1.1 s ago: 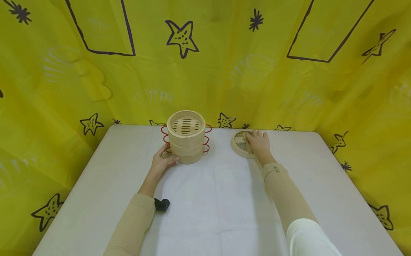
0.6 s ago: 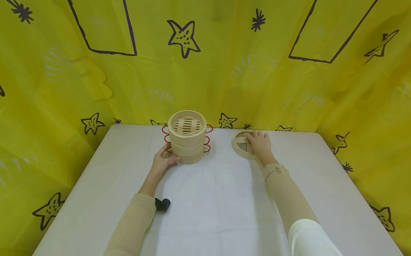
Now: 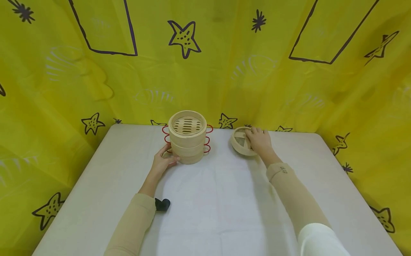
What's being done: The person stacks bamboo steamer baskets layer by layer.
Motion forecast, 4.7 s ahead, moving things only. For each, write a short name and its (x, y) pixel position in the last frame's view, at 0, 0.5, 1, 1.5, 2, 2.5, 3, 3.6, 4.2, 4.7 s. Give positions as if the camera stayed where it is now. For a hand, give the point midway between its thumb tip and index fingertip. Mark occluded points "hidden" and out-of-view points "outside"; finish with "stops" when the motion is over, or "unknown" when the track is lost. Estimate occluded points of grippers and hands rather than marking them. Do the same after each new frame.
round bamboo steamer lid: (246, 141) (242, 135) (236, 129) (228, 125) (218, 121) (206, 118) (196, 117) (188, 118) (186, 119) (185, 121)
right hand: (252, 138) (247, 129) (242, 123) (235, 118) (225, 113) (212, 110) (202, 109) (190, 110) (188, 111) (186, 112)

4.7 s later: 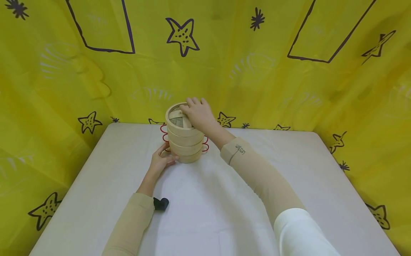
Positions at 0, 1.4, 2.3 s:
right hand: (185, 111) (185, 109) (195, 112)

